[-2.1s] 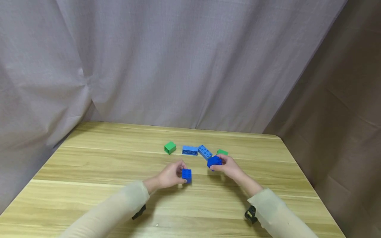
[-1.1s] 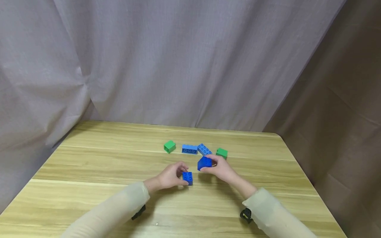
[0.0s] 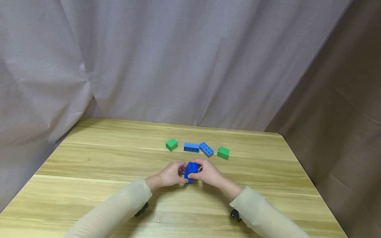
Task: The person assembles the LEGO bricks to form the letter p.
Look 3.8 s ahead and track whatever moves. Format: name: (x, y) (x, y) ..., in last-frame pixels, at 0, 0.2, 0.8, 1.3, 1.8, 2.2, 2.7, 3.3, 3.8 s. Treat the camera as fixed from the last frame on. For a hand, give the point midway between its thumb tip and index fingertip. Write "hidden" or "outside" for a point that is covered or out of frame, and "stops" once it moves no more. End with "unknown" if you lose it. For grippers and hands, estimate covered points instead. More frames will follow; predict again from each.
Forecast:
right hand: (194, 169) (193, 170) (192, 172) (192, 172) (192, 166) (192, 167) (196, 169) (197, 170) (206, 159)

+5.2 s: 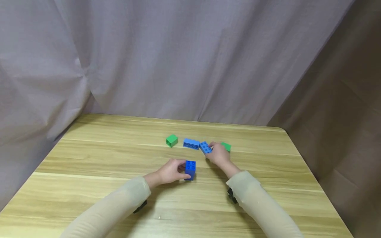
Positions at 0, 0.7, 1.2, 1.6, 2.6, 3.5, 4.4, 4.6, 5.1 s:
light blue long brick: (206, 148) (208, 150) (210, 148) (209, 149) (198, 160) (196, 163) (201, 163) (199, 163) (197, 162)
right hand: (213, 150) (216, 150) (216, 148) (214, 148) (198, 158) (196, 162) (203, 162) (201, 162) (199, 162)

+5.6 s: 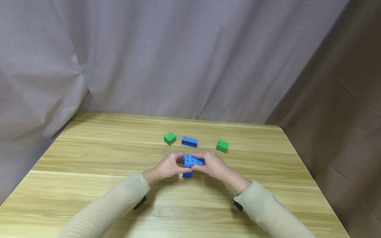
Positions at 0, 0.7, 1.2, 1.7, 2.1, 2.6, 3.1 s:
right hand: (196, 160) (191, 159) (194, 160) (200, 162) (200, 162) (210, 158) (223, 141)

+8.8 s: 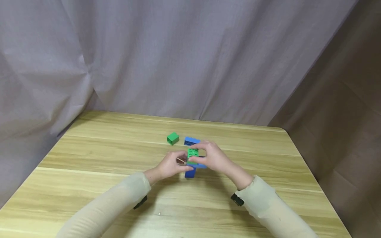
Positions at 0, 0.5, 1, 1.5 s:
right hand: (195, 154) (200, 154) (201, 155) (203, 143)

